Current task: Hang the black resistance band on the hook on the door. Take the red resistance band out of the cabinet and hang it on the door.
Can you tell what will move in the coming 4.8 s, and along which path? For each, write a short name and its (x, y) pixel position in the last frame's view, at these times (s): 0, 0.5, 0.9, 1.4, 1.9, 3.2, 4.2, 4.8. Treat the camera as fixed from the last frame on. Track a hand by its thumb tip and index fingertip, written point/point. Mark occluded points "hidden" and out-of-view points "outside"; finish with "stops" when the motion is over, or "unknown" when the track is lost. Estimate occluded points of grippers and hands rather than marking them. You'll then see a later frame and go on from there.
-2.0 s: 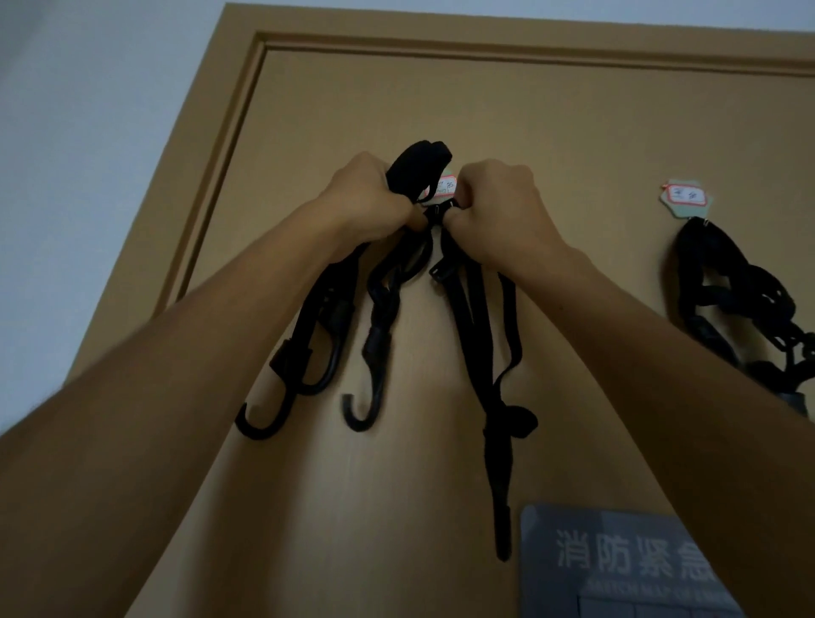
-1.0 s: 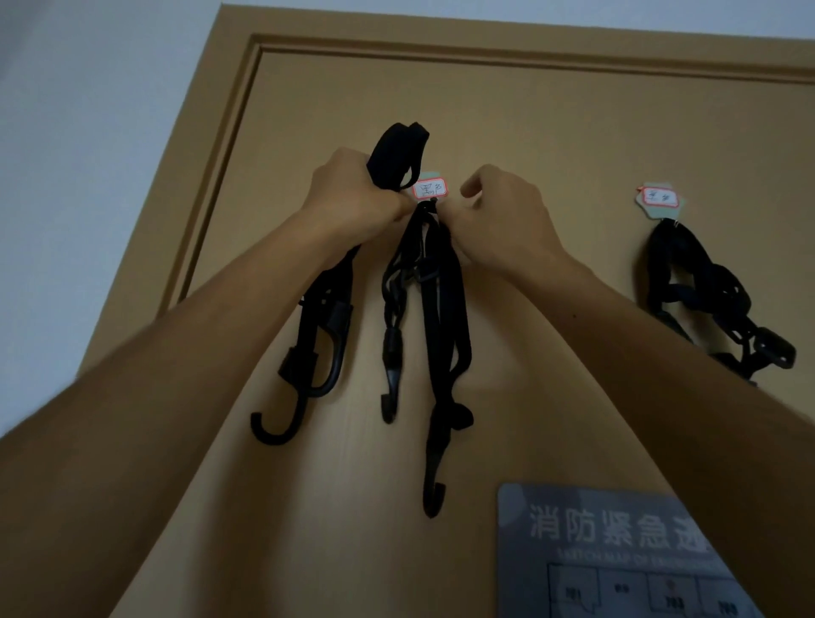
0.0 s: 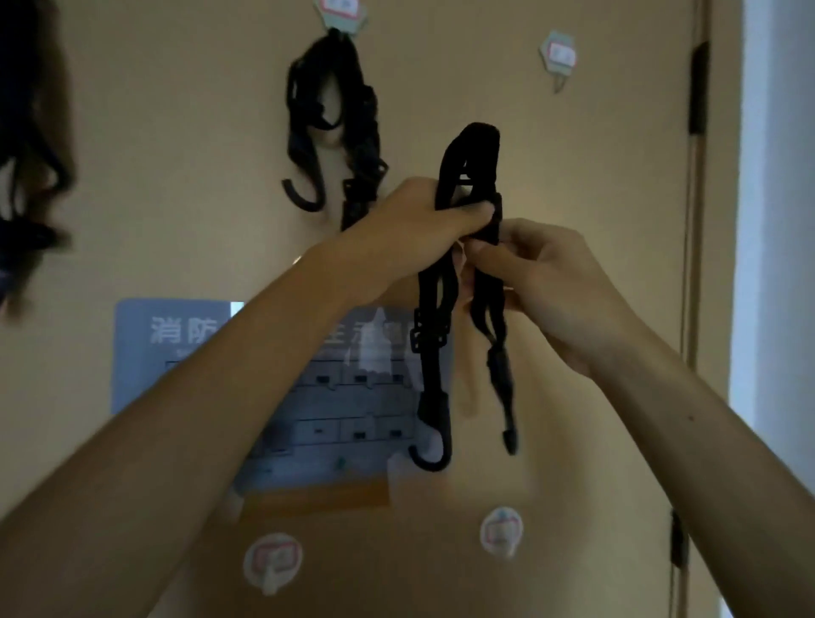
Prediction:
black resistance band with hooks: (465, 261) (541, 278) (572, 196) (567, 129) (562, 106) (597, 181) hidden hidden
left hand: (487, 209)/(482, 235) (564, 237)/(551, 241) (588, 146)/(565, 149) (592, 54)/(567, 75) (546, 61)/(539, 61) (576, 162)/(560, 173) unknown
right hand: (470, 243)/(454, 249) (563, 259)/(564, 210) (605, 137)/(585, 148) (602, 55)/(584, 79) (578, 70)/(590, 58) (632, 179)/(628, 151) unknown

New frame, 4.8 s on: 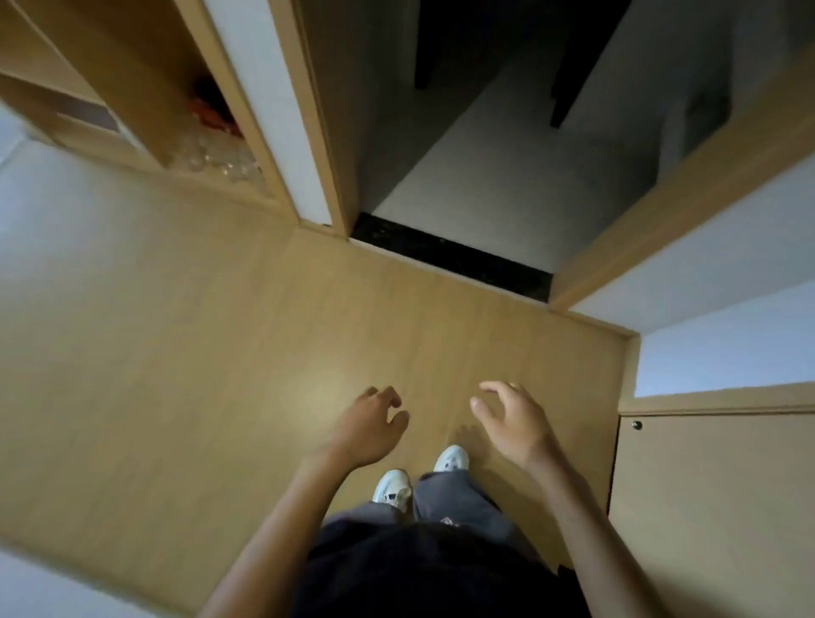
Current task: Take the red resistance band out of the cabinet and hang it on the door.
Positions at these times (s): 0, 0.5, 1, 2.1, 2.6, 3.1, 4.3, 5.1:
red striped resistance band: hidden outside outside outside outside outside (55, 187) (235, 332)
left hand: (404, 407)/(398, 398) (334, 285)/(330, 290) (237, 241)/(238, 251) (18, 12)/(28, 26) outside outside (90, 87)/(112, 101) (331, 205)/(349, 216)
right hand: (475, 397)/(478, 384) (399, 282)/(399, 285) (284, 195)/(290, 198) outside outside outside (62, 171)/(47, 166) (249, 311)/(241, 315)

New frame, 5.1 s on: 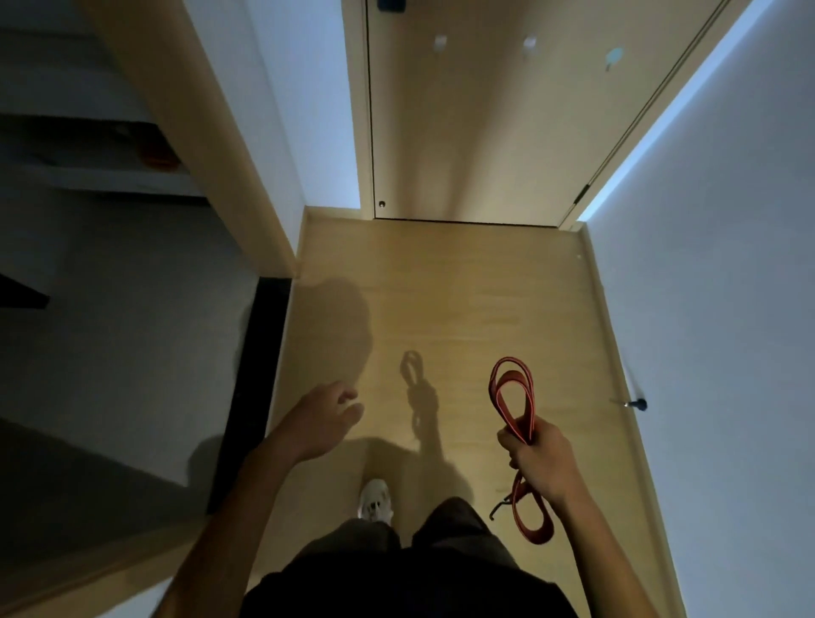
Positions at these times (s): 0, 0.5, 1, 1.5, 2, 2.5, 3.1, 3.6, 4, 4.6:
red striped resistance band: (522, 443) (534, 278) (508, 164) (491, 62) outside outside outside outside outside outside
left hand: (360, 401)/(356, 390) (407, 261)/(401, 263) (405, 140)/(401, 148) outside/(421, 11) outside outside outside outside outside outside
right hand: (502, 435)/(507, 443) (523, 263)/(524, 260) (495, 140)/(497, 139) (481, 27)/(482, 31) outside outside outside outside outside outside

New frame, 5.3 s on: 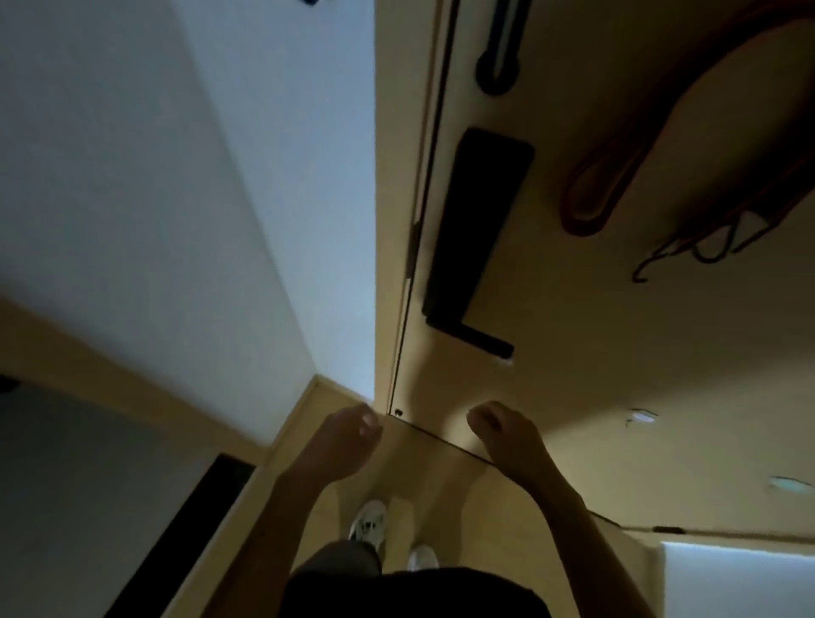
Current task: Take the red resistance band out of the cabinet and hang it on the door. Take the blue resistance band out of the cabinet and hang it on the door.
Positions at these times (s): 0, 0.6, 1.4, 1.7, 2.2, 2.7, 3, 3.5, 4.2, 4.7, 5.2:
left hand: (379, 422)/(378, 428) outside unknown
right hand: (469, 412)/(466, 418) outside outside outside unknown

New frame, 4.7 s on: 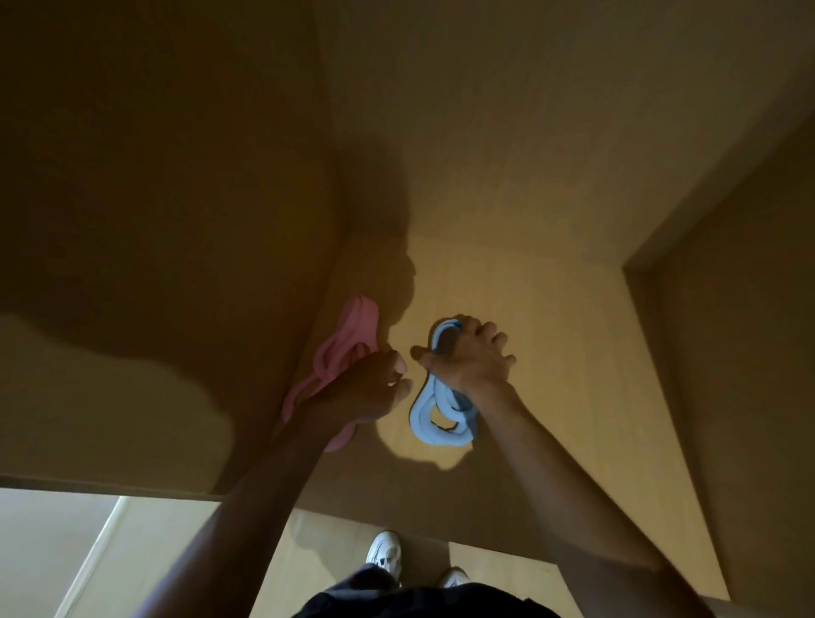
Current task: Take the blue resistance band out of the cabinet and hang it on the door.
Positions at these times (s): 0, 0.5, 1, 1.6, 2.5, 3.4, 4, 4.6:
blue resistance band: (442, 389) (448, 407) (555, 483) outside hidden hidden hidden hidden
blue resistance band: (448, 391) (452, 409) (558, 488) outside outside hidden hidden hidden
left hand: (411, 378)/(402, 375) (401, 371)/(394, 363) (495, 427)/(490, 427) outside outside unknown
right hand: (418, 349)/(467, 324) (432, 376)/(445, 373) (552, 470)/(566, 482) outside unknown

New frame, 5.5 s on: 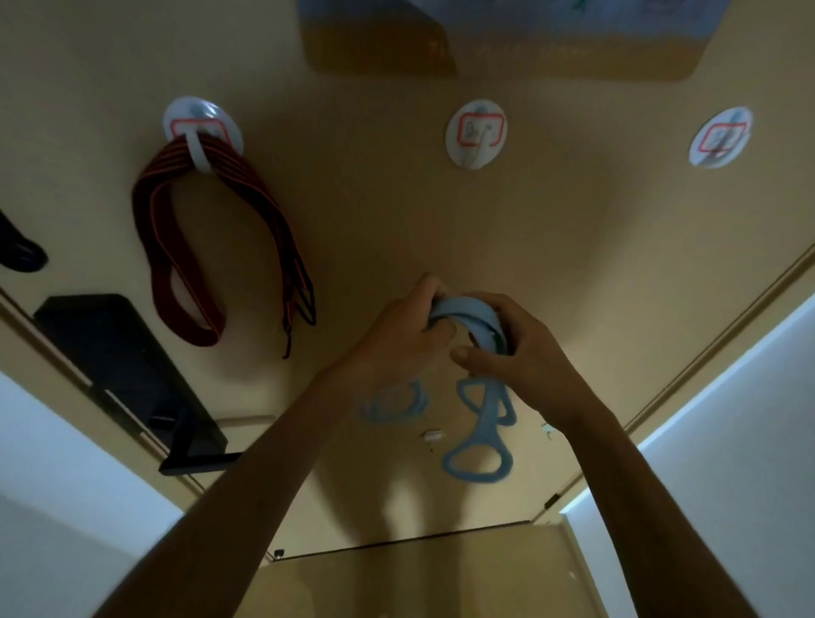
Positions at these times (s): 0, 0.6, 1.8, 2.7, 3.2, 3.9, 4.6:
blue resistance band: (465, 325) (479, 252) (473, 225) (470, 246) stops
blue resistance band: (469, 331) (487, 251) (474, 271) (446, 418) (489, 408) (691, 245) (724, 160)
left hand: (449, 319)/(446, 316) (490, 248)/(483, 254) (465, 181)/(464, 217) (451, 389)/(466, 381) (493, 407)/(498, 390) (680, 242)/(691, 224) (713, 160)/(694, 147)
right hand: (447, 351)/(455, 305) (500, 238)/(496, 241) (488, 194)/(505, 195) (461, 397)/(442, 371) (496, 418)/(500, 405) (710, 236)/(718, 227) (735, 158)/(740, 142)

